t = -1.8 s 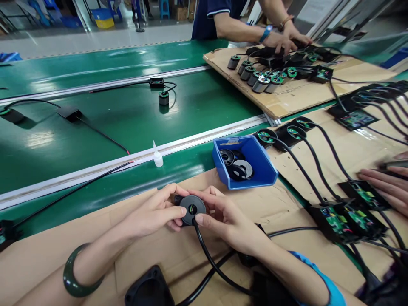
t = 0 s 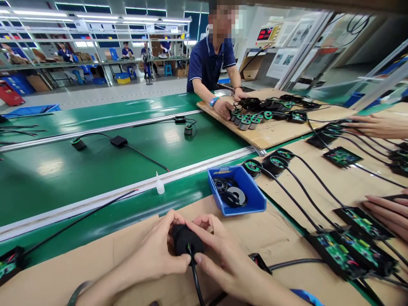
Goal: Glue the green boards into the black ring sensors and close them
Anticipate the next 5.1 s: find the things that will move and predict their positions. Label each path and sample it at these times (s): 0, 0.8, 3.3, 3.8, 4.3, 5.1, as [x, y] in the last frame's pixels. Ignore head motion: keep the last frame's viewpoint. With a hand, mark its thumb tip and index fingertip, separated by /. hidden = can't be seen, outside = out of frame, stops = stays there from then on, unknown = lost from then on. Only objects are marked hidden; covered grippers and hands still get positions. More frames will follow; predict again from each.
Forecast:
black ring sensor with cable and board box: [187, 242] [188, 235] hidden hidden outside outside
black ring sensor with cable and board box: [149, 305] [149, 305] [149, 305] [149, 305] [149, 305] outside
left hand: [185, 258]/[186, 232] [196, 252]/[196, 228] unknown
right hand: [197, 256]/[179, 221] [195, 247]/[179, 218] outside unknown

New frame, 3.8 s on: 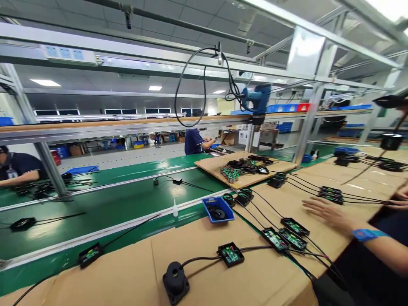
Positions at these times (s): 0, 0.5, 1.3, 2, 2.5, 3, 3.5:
black ring sensor with cable and board box: [175, 282] [175, 282] outside outside outside [172, 303] [173, 299]
right hand: [270, 233]/[258, 241] [196, 297]/[194, 305] [187, 292]/[180, 274] [189, 288]/[181, 266] [189, 287]/[180, 268] [257, 259]/[252, 253] [280, 235]/[285, 226]

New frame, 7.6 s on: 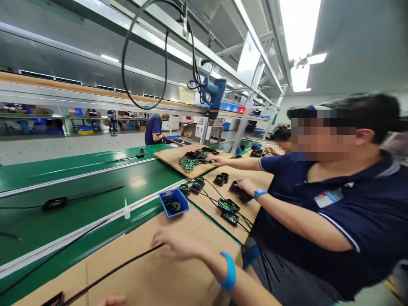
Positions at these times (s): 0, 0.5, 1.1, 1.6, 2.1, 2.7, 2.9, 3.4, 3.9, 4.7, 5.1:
black ring sensor with cable and board box: [184, 190] [184, 189] [160, 254] outside outside outside outside outside outside outside outside
small white glue bottle: [127, 212] [127, 212] [127, 212] [127, 212] [127, 212] [127, 212] [127, 212] [127, 214] [134, 240] [151, 288] [155, 281]
right hand: [158, 256]/[152, 247] [184, 188]/[187, 185] [165, 271]/[162, 245] [176, 282]/[168, 258] [184, 253]/[181, 258] [171, 242]/[168, 247] [163, 242]/[160, 247] [123, 218]/[125, 212] [128, 237]/[128, 241] [155, 281]/[153, 277] [159, 268]/[156, 265]

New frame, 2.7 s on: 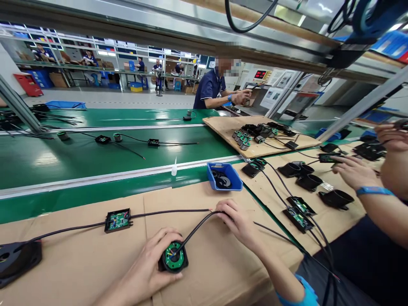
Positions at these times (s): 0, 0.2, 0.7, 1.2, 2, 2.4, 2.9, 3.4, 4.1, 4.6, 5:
black ring sensor with cable and board box: [173, 257] [172, 260] [161, 252] [155, 249] [151, 252] [153, 253] [152, 250] [156, 253] stops
small white glue bottle: [174, 168] [174, 168] [174, 170] [188, 198] [200, 242] [206, 239] [201, 235] [198, 244] [183, 250] [180, 250] [180, 248]
left hand: [181, 273]/[183, 244] [177, 286]/[181, 244] [164, 234]/[171, 235] [166, 244]/[169, 237] [162, 247]/[166, 246] [162, 272]/[167, 245] [157, 267]/[167, 242] [168, 274]/[170, 246] stops
right hand: [219, 211]/[215, 214] [211, 208]/[206, 210] [171, 172]/[172, 167] [183, 192]/[180, 195] [205, 239]/[201, 233] [212, 231]/[206, 225] [208, 232]/[204, 225] [199, 247]/[200, 236] [181, 255]/[181, 245] [180, 254]/[178, 245] [179, 252]/[177, 243]

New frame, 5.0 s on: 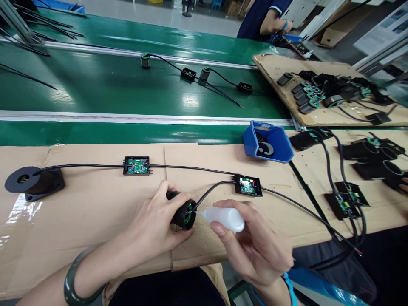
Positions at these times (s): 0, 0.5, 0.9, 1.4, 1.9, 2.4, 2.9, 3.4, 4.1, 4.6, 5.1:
black ring sensor with cable and board box: [183, 212] [183, 212] [183, 211] [183, 211] [184, 211] [183, 211] [183, 211] [183, 212] [190, 216] [192, 221] [192, 220]
small white glue bottle: [224, 218] [220, 221] [233, 223] [238, 213] [227, 215] [226, 216] [226, 218] [227, 227] [243, 214] [229, 220] [232, 229]
left hand: [188, 227]/[194, 204] [187, 226]/[193, 203] [187, 225]/[193, 202] [189, 226]/[192, 203] [190, 225]/[193, 203] [191, 225]/[193, 203] [190, 225]/[192, 203] [189, 225]/[192, 203] [203, 244]/[196, 204] [201, 253]/[196, 206] [202, 256]/[197, 207]
right hand: [215, 218]/[216, 209] [214, 221]/[215, 211] [222, 223]/[224, 212] [228, 215]/[235, 195] [215, 218]/[221, 205] [212, 216]/[218, 202] [211, 218]/[218, 203] [214, 224]/[217, 214] [244, 218]/[245, 204] [222, 223]/[225, 208] [228, 234]/[226, 215]

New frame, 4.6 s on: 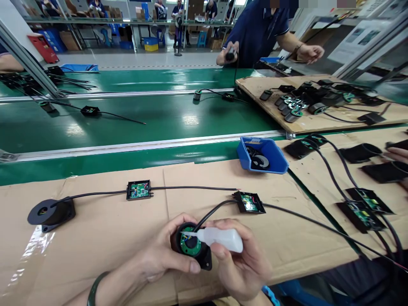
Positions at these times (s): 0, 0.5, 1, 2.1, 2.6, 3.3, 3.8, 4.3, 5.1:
black ring sensor with cable and board box: [191, 243] [191, 242] [190, 243] [187, 211] [188, 211] [197, 224] [190, 211] stops
small white glue bottle: [219, 239] [220, 247] [219, 246] [205, 143] stops
black round sensor cap: hidden hidden hidden hidden hidden [200, 211] [186, 208] [189, 207] [190, 210]
left hand: [200, 278]/[196, 228] [201, 281]/[196, 228] [201, 282]/[196, 229] [197, 218]/[190, 199] [180, 210]/[176, 187] [194, 227]/[203, 205] [190, 213]/[190, 198] [199, 219]/[194, 202] [194, 223]/[196, 212]
right hand: [215, 243]/[216, 228] [218, 253]/[216, 234] [217, 252]/[214, 233] [198, 140]/[200, 139] [255, 142]/[256, 140] [200, 206]/[200, 200] [203, 205]/[200, 208] stops

